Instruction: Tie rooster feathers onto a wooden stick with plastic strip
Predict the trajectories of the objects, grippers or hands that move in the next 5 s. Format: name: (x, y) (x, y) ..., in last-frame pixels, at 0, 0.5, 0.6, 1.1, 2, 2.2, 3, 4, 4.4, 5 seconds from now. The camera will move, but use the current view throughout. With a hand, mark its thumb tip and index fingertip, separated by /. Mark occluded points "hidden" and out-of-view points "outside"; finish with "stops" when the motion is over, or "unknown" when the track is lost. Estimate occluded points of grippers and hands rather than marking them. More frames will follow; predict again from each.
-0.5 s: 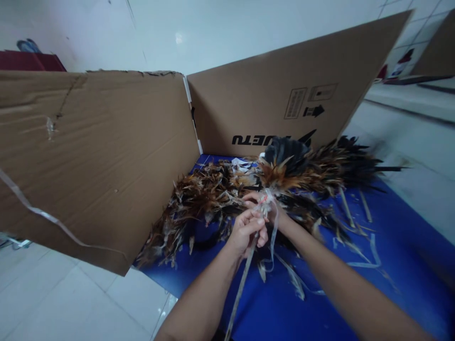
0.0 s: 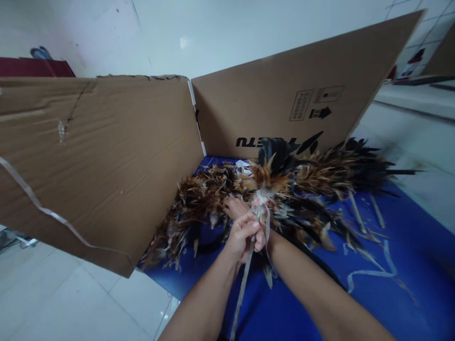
wooden stick with tied feathers: (252, 242) (251, 242) (250, 242) (254, 241) (266, 244) (267, 244) (265, 247) (261, 251) (261, 249) (252, 244)
small tuft of brown feathers: hidden hidden (270, 198) (295, 200) (284, 195) (279, 197) (273, 202) (266, 204) (268, 205) hidden
left hand: (259, 223)/(262, 223) (257, 220)/(257, 221) (255, 219)/(256, 219) (259, 220)/(255, 220) (273, 231)/(264, 228) (270, 224)/(269, 223) (273, 218)/(274, 219) (269, 220)/(273, 226) (267, 219)/(270, 230) (257, 212)/(260, 222)
right hand: (225, 206)/(225, 211) (250, 197)/(256, 203) (260, 198)/(264, 203) (293, 206)/(294, 204) (285, 208)/(287, 211) (280, 210)/(281, 215) (271, 212)/(276, 218) (266, 218)/(267, 222) (268, 219)/(267, 224) (307, 229)/(303, 232)

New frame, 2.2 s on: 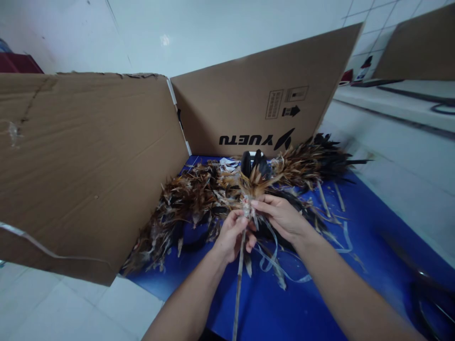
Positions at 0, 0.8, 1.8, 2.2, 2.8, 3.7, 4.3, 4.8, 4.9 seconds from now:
wooden stick with tied feathers: (244, 236) (242, 238) (239, 243) (239, 241) (229, 237) stops
small tuft of brown feathers: (252, 190) (247, 196) (243, 198) (244, 199) hidden hidden hidden hidden hidden
tuft of brown and black feathers: hidden hidden hidden hidden (287, 217) (283, 220) (288, 223) (294, 223) (294, 220)
left hand: (245, 216)/(246, 216) (248, 211)/(249, 212) (245, 213)/(250, 218) (243, 213)/(248, 223) (233, 207)/(238, 216) stops
right hand: (252, 203)/(254, 207) (245, 205)/(250, 211) (243, 212)/(244, 216) (244, 212)/(244, 217) (280, 218)/(276, 221) (282, 220)/(278, 214) (286, 211)/(287, 213) (290, 208)/(293, 212) (291, 208)/(292, 210)

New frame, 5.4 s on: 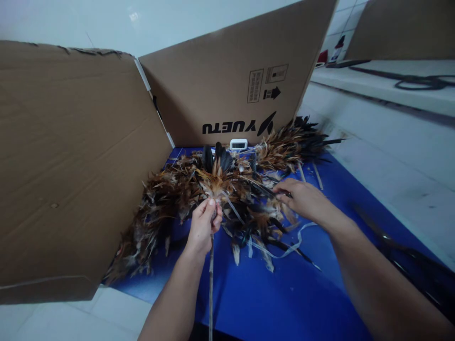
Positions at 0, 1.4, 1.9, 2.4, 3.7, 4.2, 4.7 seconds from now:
wooden stick with tied feathers: (213, 234) (220, 237) (223, 240) (223, 240) (206, 234) (200, 232) (196, 234)
translucent plastic strip: (250, 242) (250, 242) (250, 242) (250, 242) (243, 214) (261, 224) (287, 222)
tuft of brown and black feathers: (281, 204) (253, 196) (241, 198) (240, 197) hidden hidden hidden
left hand: (217, 199)/(221, 207) (225, 203)/(229, 213) (229, 206)/(237, 211) (230, 207)/(236, 212) (208, 199)/(211, 206) (200, 197)/(204, 203) (194, 195)/(197, 201)
right hand: (279, 198)/(273, 196) (252, 205)/(255, 205) (239, 208)/(241, 209) (240, 208)/(240, 210) (239, 209)/(238, 216) (284, 239)/(275, 239) (357, 247)/(347, 241)

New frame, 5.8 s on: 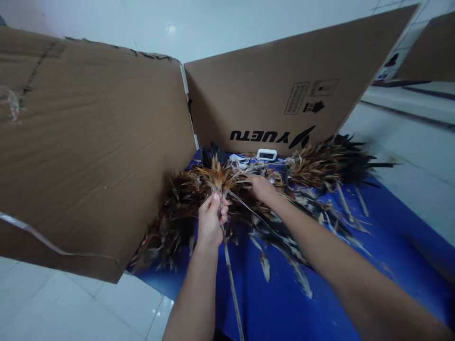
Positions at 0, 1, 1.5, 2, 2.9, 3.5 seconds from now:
wooden stick with tied feathers: (223, 230) (230, 233) (229, 233) (235, 240) (245, 252) (246, 247)
tuft of pale-based brown feathers: hidden hidden hidden hidden (192, 190) (202, 206)
left hand: (221, 193)/(224, 200) (230, 195)/(231, 203) (230, 196)/(232, 203) unknown

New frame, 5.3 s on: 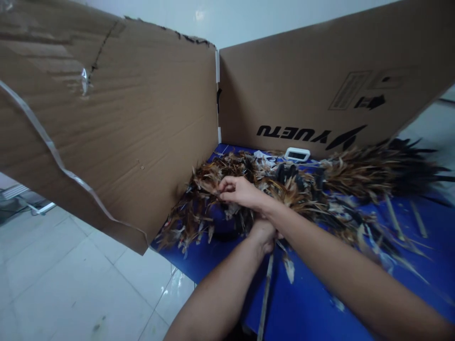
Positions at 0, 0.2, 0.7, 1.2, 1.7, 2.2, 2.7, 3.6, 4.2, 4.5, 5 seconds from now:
wooden stick with tied feathers: (272, 248) (273, 248) (274, 246) (276, 245) (279, 242) (284, 246) (284, 248) (295, 257) (307, 261) (307, 255) (301, 253)
tuft of golden brown feathers: (214, 193) (222, 186) (242, 176) (328, 196) (324, 208) (316, 204) (314, 205) (323, 198) hidden hidden hidden
left hand: (282, 206)/(282, 207) (282, 207)/(284, 208) (291, 212)/(286, 218) (291, 207)/(289, 218) (290, 207)/(287, 214) (294, 210)/(295, 215) (296, 213)/(302, 217) (319, 219)/(316, 228) (323, 219)/(322, 219) (313, 213)/(325, 226) (310, 217)/(319, 231)
right hand: (220, 197)/(218, 192) (226, 192)/(227, 191) (242, 178)/(241, 177) (325, 201)/(320, 201) (326, 214)/(321, 214) (318, 214)/(314, 208) (315, 214)/(314, 209) (309, 207)/(300, 223) (321, 205)/(292, 207) (325, 208)/(295, 209) (314, 211)/(289, 212)

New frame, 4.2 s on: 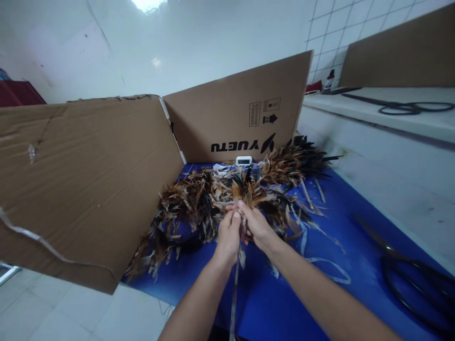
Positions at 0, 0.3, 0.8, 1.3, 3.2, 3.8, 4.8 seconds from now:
small tuft of brown feathers: hidden hidden hidden hidden (168, 197) (235, 202) (235, 205)
left hand: (241, 211)/(245, 211) (238, 208)/(248, 216) (239, 212)/(248, 221) (240, 216)/(246, 223) (237, 220)/(237, 225) (235, 213)/(238, 222) (235, 211)/(239, 222)
right hand: (238, 202)/(228, 208) (239, 203)/(228, 208) (238, 206)/(228, 212) (237, 210)/(226, 215) (169, 199)/(171, 201) (233, 208)/(239, 209) (232, 213)/(241, 217)

